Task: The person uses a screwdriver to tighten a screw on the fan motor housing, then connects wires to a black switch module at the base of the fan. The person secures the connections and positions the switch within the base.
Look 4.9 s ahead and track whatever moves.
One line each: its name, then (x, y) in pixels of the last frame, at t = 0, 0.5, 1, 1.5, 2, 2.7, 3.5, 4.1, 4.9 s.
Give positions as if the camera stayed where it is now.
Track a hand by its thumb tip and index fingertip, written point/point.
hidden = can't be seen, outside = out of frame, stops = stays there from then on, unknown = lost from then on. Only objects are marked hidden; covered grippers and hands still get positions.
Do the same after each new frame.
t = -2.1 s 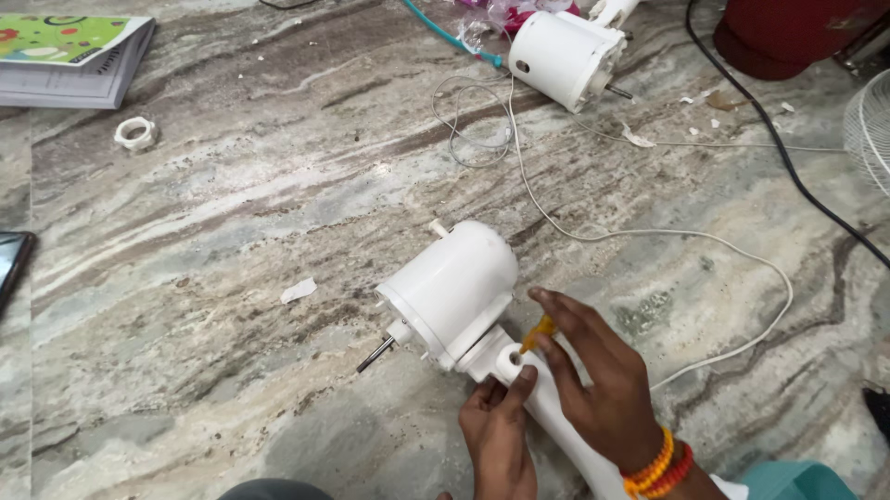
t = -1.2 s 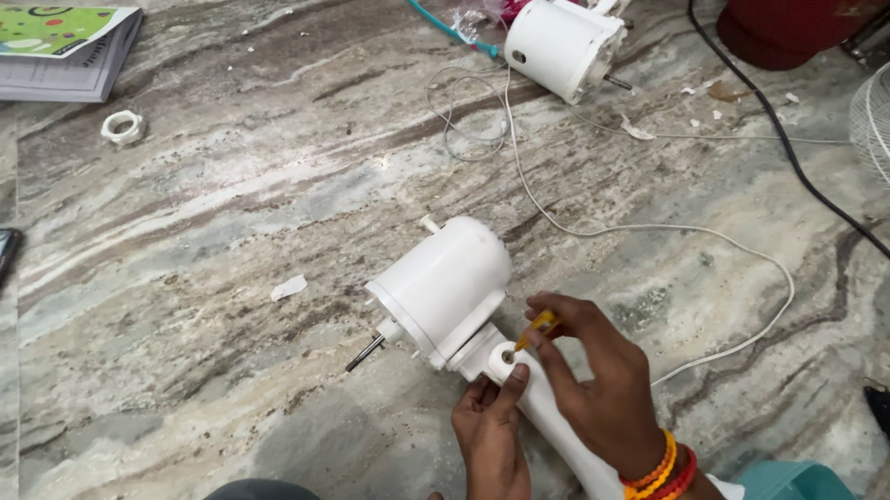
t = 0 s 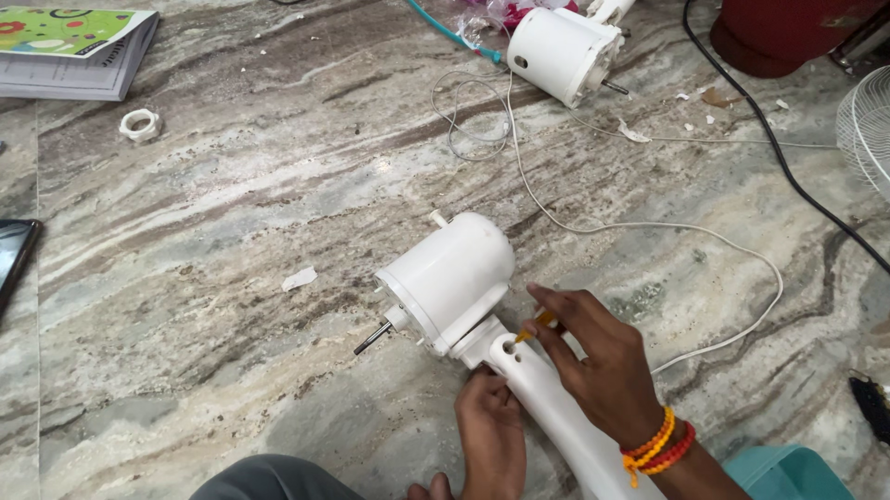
left hand: (493, 373)/(502, 358) (515, 357)/(509, 350) stops
right hand: (529, 328)/(531, 281) (535, 320)/(546, 290) (541, 333)/(533, 285) (537, 341)/(532, 295) (534, 333)/(536, 293) (532, 339)/(531, 294) (527, 328)/(544, 304) (532, 333)/(532, 295) (543, 326)/(549, 288)

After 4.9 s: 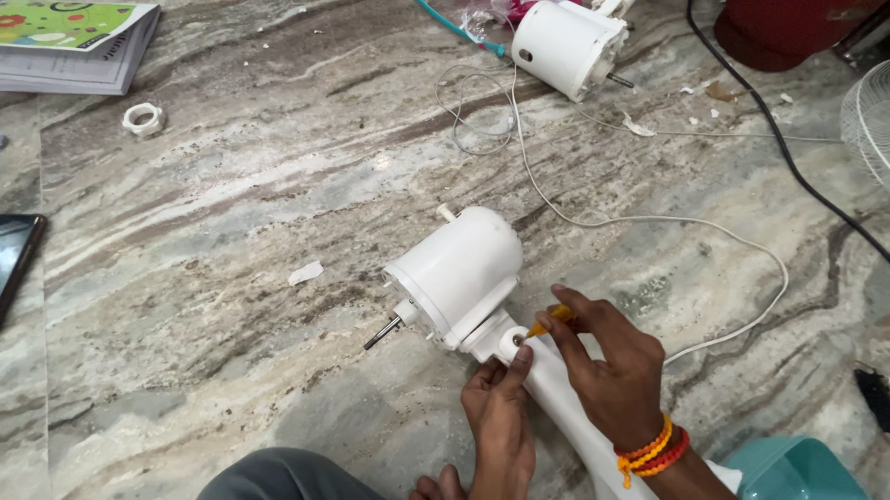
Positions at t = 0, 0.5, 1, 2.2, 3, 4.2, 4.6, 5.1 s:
right hand: (551, 320)/(557, 282) (540, 321)/(553, 288) (551, 331)/(546, 288) (554, 321)/(552, 280) (547, 328)/(545, 280) (553, 325)/(549, 284) (552, 325)/(550, 280) (549, 318)/(579, 307)

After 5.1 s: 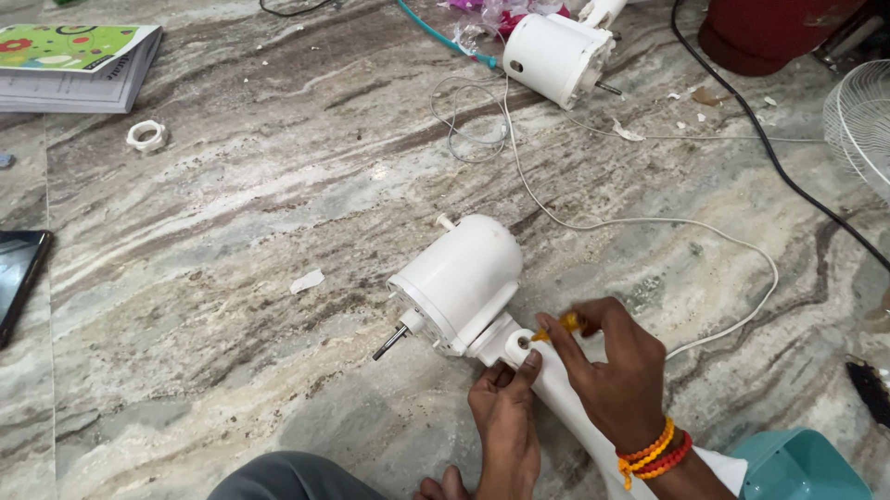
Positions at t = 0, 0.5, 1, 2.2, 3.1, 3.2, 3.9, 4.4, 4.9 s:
small yellow-handled screwdriver: (556, 326) (557, 320) (550, 323) (550, 318) (558, 335) (556, 330) (547, 337) (538, 342) (534, 344)
right hand: (546, 322)/(575, 311) (555, 321)/(569, 292) (548, 331)/(550, 290) (549, 320)/(547, 279) (546, 325)/(554, 299) (542, 332)/(540, 298) (545, 347)/(549, 331) (565, 357)/(564, 357) (561, 358)/(564, 359)

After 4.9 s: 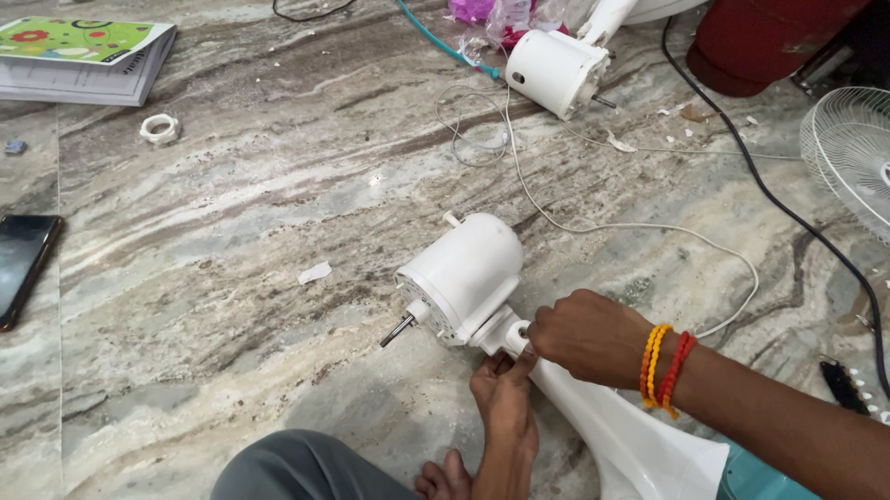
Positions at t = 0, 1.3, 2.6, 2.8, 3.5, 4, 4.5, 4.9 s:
small yellow-handled screwdriver: (535, 329) (542, 325) (543, 322) (542, 321) (545, 323) (549, 326) (552, 318) (543, 319)
right hand: (561, 343)/(564, 344) (548, 326)/(561, 318) (550, 327)/(556, 318) (536, 326)/(548, 306) (556, 327)/(559, 314) (547, 343)/(563, 316) (554, 331)/(558, 297) (518, 293)/(563, 298)

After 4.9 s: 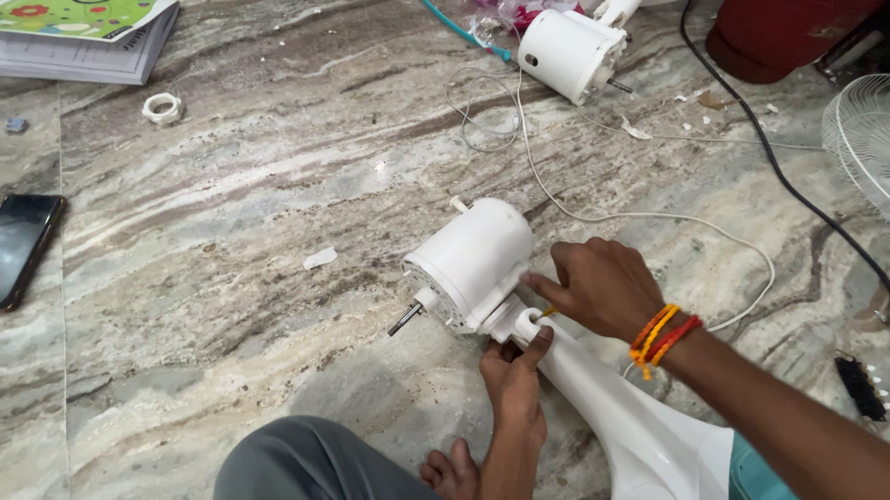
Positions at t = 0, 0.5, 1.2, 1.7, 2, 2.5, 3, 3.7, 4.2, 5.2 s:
small yellow-handled screwdriver: (552, 308) (557, 295) (565, 274) (576, 278) (566, 266) (570, 280) stops
left hand: (549, 332)/(526, 316) (566, 338)/(539, 311) (562, 292)/(559, 283) (570, 293)/(566, 278) (556, 287)/(560, 272) (560, 290)/(560, 278) (566, 306)/(568, 280) (573, 300)/(564, 278) (567, 295)/(571, 278) (568, 298)/(558, 279)
right hand: (526, 281)/(572, 287) (522, 247)/(556, 251) (568, 282)/(549, 251) (556, 282)/(581, 275) (571, 277)/(560, 236) (546, 279)/(582, 280) (554, 286)/(583, 280) (550, 283)/(587, 286) (569, 280)/(575, 273) (546, 273)/(589, 283)

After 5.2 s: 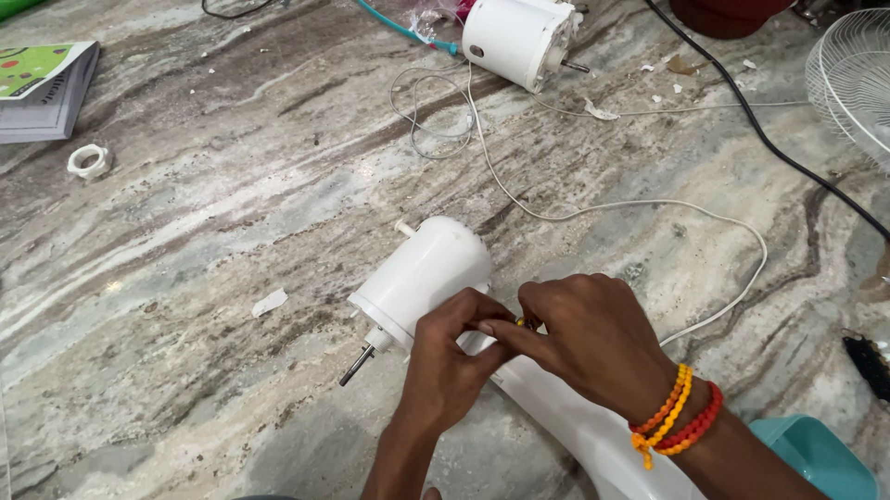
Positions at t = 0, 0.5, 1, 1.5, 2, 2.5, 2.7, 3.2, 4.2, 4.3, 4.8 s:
left hand: (522, 344)/(509, 323) (529, 353)/(521, 315) (514, 345)/(517, 332) (508, 336)/(512, 317) (515, 337)/(513, 319) (518, 343)/(513, 321) (514, 337)/(506, 304) (524, 347)/(519, 327) (519, 336)/(506, 293) (524, 338)/(517, 301) (515, 337)/(507, 306)
right hand: (488, 327)/(541, 330) (504, 329)/(544, 323) (499, 336)/(508, 321) (507, 339)/(505, 314) (487, 340)/(536, 325) (491, 332)/(537, 327) (501, 343)/(501, 302) (494, 335)/(557, 337) (516, 342)/(514, 321) (509, 335)/(535, 327) (498, 338)/(512, 289)

